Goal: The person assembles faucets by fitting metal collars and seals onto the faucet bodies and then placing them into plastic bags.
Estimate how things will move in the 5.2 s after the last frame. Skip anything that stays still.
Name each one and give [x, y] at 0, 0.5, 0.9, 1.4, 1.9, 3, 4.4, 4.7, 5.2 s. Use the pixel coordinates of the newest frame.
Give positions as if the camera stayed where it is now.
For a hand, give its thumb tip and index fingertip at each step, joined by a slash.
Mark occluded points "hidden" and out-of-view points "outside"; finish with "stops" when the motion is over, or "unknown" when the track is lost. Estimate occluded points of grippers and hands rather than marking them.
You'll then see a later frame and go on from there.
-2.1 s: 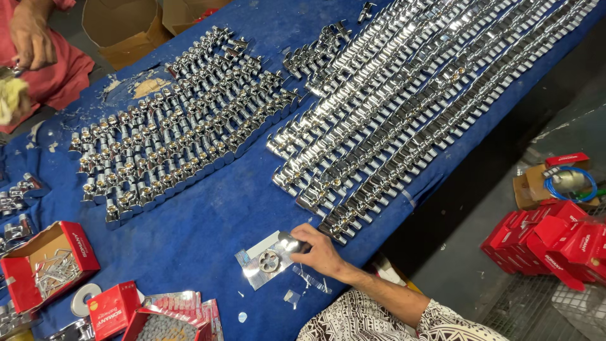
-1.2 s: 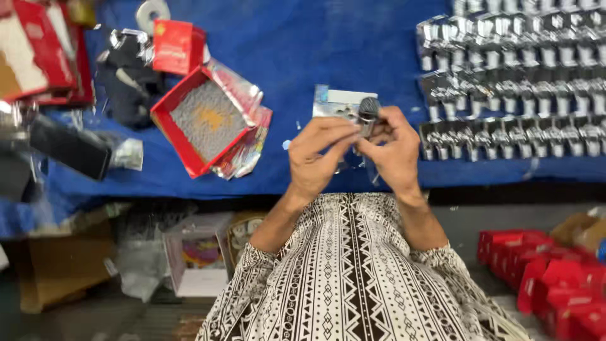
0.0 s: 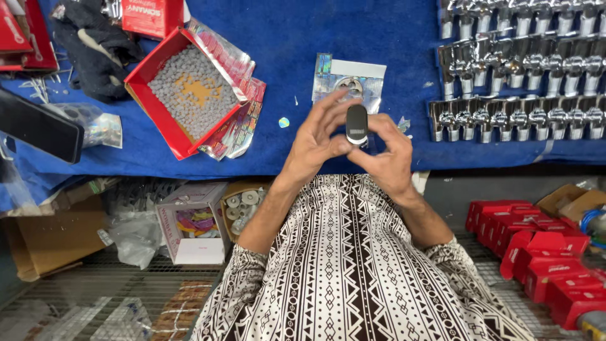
chrome faucet body: [357, 127] [282, 75] [288, 41] [294, 37] [296, 36] [335, 104] [328, 104] [332, 102] [337, 108]
small holographic sticker: hidden hidden hidden hidden hidden [339, 50] [352, 119] [347, 116] [347, 116]
left hand: [346, 146]/[347, 105] [284, 98]/[294, 94] [285, 61]/[299, 57] [294, 57]/[306, 54] [296, 56]/[307, 55] [337, 133]/[332, 111] [338, 130]/[336, 113] [341, 132]/[338, 113] [342, 137]/[343, 115]
right hand: [346, 146]/[358, 121] [327, 72]/[330, 46] [321, 60]/[322, 55] [320, 57]/[321, 55] [321, 59]/[324, 58] [343, 94]/[354, 53] [385, 134]/[367, 114] [380, 130]/[361, 113] [374, 126]/[359, 113]

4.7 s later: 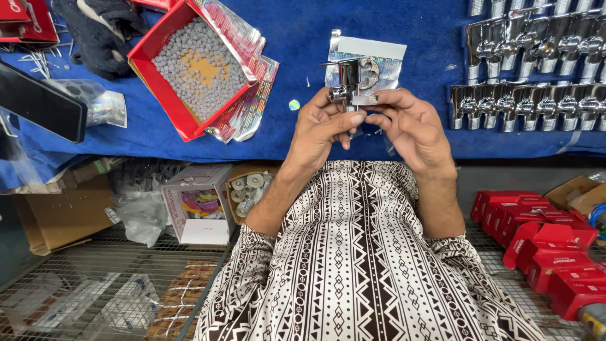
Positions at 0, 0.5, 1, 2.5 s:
chrome faucet body: [348, 83] [354, 90] [366, 91] [375, 123]
left hand: [356, 116]/[354, 96] [357, 122]/[359, 97] [360, 125]/[372, 113] [359, 136]/[380, 123]
right hand: [399, 115]/[379, 96] [392, 112]/[376, 96] [373, 105]/[382, 98] [369, 136]/[379, 113]

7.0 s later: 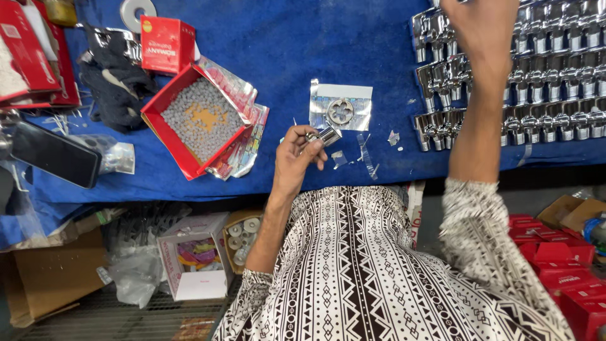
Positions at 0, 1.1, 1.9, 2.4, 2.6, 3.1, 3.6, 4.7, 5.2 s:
chrome faucet body: [324, 138] [349, 143] [327, 144] [331, 135] [336, 134] [339, 132] [339, 140] [347, 145] [345, 155]
left hand: [319, 142]/[316, 134] [318, 142]/[324, 133] [194, 128]/[193, 124] [239, 139]/[237, 131] [299, 142]/[299, 133] [328, 145]/[328, 137] [334, 156]/[332, 123] [339, 164]/[340, 149] [335, 166]/[332, 149]
right hand: outside [337, 155]/[338, 136] [327, 156]/[323, 135] [329, 150]/[324, 128] [331, 148]/[334, 128] [332, 152]/[339, 130] [329, 157]/[335, 134] [366, 156]/[360, 124] [364, 152]/[354, 142]

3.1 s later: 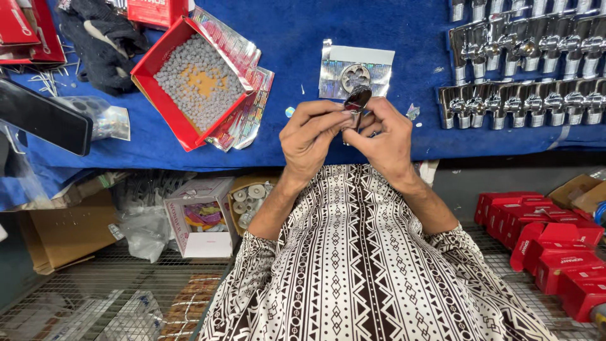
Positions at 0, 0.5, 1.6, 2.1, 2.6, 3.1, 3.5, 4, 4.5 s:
chrome faucet body: [356, 106] [355, 116] [363, 122] [360, 132] [290, 76] [279, 75] [283, 74] [304, 37] [300, 41]
left hand: [343, 122]/[343, 113] [348, 135]/[349, 96] [353, 142]/[354, 125] [348, 145]/[346, 125] [286, 99]/[303, 89] [272, 97]/[299, 89] [275, 95]/[301, 90] [301, 60]/[313, 51] [298, 62]/[313, 55]
right hand: [345, 128]/[356, 104] [342, 135]/[352, 110] [385, 136]/[380, 97] [381, 129]/[370, 117] [330, 55]/[332, 24] [325, 53]/[328, 34] [327, 53]/[329, 38] [328, 47]/[312, 35] [319, 43]/[318, 36]

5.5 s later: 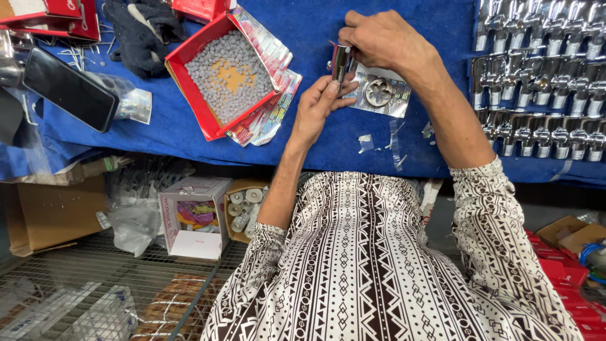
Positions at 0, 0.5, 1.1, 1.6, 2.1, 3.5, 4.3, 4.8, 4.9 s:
chrome faucet body: [341, 64] [336, 60] [336, 60] [337, 59] [335, 63] [388, 124] [367, 92] [380, 99] [380, 98]
small holographic sticker: hidden hidden hidden hidden hidden hidden [396, 117] [382, 113] [380, 111]
left hand: [333, 83]/[348, 77] [331, 79]/[347, 76] [330, 78]/[346, 77] [332, 78]/[348, 77] [331, 81]/[348, 82] [370, 133]/[372, 108] [363, 118]/[377, 110] [374, 126]/[382, 118] [375, 126]/[383, 117]
right hand: [354, 49]/[353, 43] [362, 59]/[357, 47] [365, 64]/[369, 58] [356, 60]/[357, 55] [393, 52]/[393, 49] [396, 134]/[406, 111] [416, 125]/[428, 94] [400, 120]/[413, 91] [398, 119]/[412, 89]

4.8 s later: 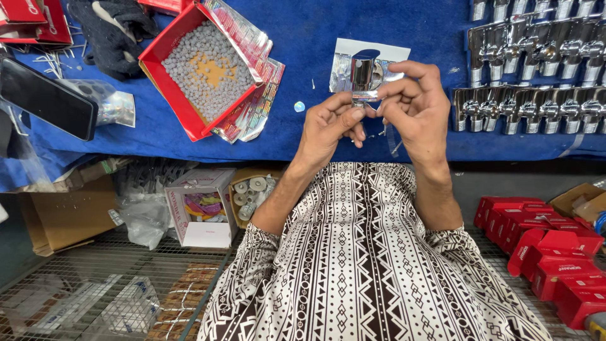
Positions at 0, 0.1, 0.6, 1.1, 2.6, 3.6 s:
chrome faucet body: [362, 80] [362, 79] [361, 78] [358, 80] [372, 86] [375, 123]
left hand: [358, 111]/[367, 100] [359, 110]/[368, 99] [357, 110]/[366, 99] [354, 111]/[365, 100] [358, 110]/[381, 108] [370, 131]/[373, 110]
right hand: [386, 101]/[398, 68] [384, 100]/[396, 66] [380, 101]/[396, 67] [379, 95]/[395, 62] [400, 103]/[405, 79] [388, 138]/[390, 117]

